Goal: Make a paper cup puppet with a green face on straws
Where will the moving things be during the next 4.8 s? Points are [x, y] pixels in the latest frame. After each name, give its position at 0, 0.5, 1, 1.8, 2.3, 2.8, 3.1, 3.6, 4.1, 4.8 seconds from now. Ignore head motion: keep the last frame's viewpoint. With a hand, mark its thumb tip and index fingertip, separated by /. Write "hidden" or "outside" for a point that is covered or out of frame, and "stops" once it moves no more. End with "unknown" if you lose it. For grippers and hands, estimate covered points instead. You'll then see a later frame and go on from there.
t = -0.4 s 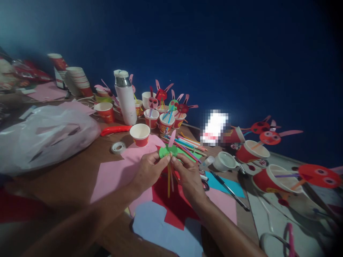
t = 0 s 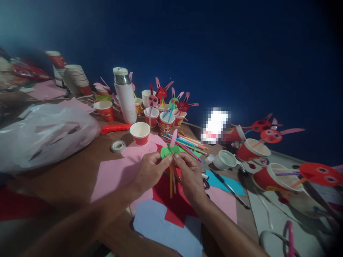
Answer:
left hand: [172, 158]/[175, 158] [170, 155]/[171, 156] [172, 155]/[174, 157] [173, 156]/[173, 157] [172, 157]/[173, 157] [173, 156]/[172, 156] [168, 154]/[166, 160] [164, 155]/[166, 159] [167, 158]/[166, 164] unknown
right hand: [176, 155]/[172, 158] [172, 156]/[168, 151] [174, 156]/[173, 152] [175, 156]/[173, 154] [174, 155]/[172, 159] [175, 155]/[176, 160] [175, 156]/[175, 160] [176, 156]/[175, 159] [176, 155]/[175, 159] [172, 159]/[171, 164]

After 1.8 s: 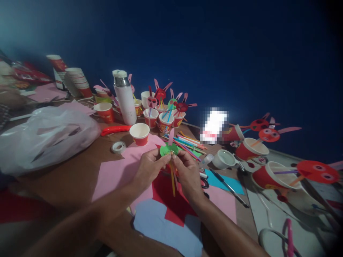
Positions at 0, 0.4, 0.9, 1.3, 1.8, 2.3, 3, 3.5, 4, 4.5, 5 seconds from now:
green paper face puppet on straws: [170, 152] [169, 152] [170, 151] [169, 152] [170, 153] [170, 151] [165, 155] [167, 154] [162, 149] [166, 146] [169, 145]
left hand: [172, 155]/[172, 156] [171, 157]/[171, 157] [171, 156]/[171, 156] [167, 154]/[165, 159] [164, 155]/[165, 159] [166, 157]/[165, 163] unknown
right hand: [174, 155]/[172, 154] [173, 155]/[171, 158] [174, 154]/[174, 159] [174, 155]/[174, 159] [174, 155]/[174, 159] [175, 155]/[174, 159] [171, 159]/[170, 164] [172, 158]/[171, 162] [180, 151]/[175, 146] [170, 161]/[165, 156] [172, 156]/[171, 152]

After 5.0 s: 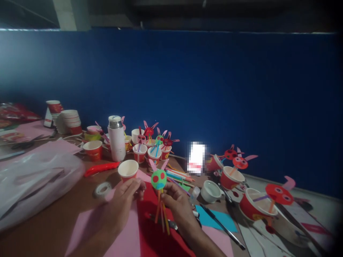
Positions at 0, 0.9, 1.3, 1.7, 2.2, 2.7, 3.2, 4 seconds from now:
left hand: [142, 179]/[146, 186] [155, 190]/[154, 192] [150, 187]/[153, 190] [159, 203]/[157, 201] [159, 202]/[158, 201] [158, 201]/[157, 200] [158, 200]/[158, 200] [156, 197]/[155, 197]
right hand: [161, 195]/[161, 190] [157, 196]/[158, 192] [157, 199]/[159, 194] [158, 197]/[161, 195] [156, 198]/[158, 200] [157, 200]/[157, 200] [157, 199]/[156, 199] [154, 201]/[155, 207]

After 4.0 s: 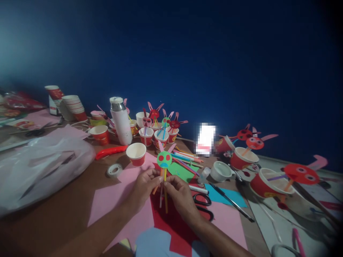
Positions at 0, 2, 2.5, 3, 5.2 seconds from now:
green paper face puppet on straws: [165, 163] [176, 156] [175, 155] [172, 155] [149, 156]
empty red paper cup: [137, 154] [137, 154] [137, 154] [137, 154] [133, 188]
right hand: [164, 181]/[165, 185] [173, 173]/[172, 175] [172, 173]/[172, 174] [171, 174]/[170, 176] [157, 166]/[157, 168]

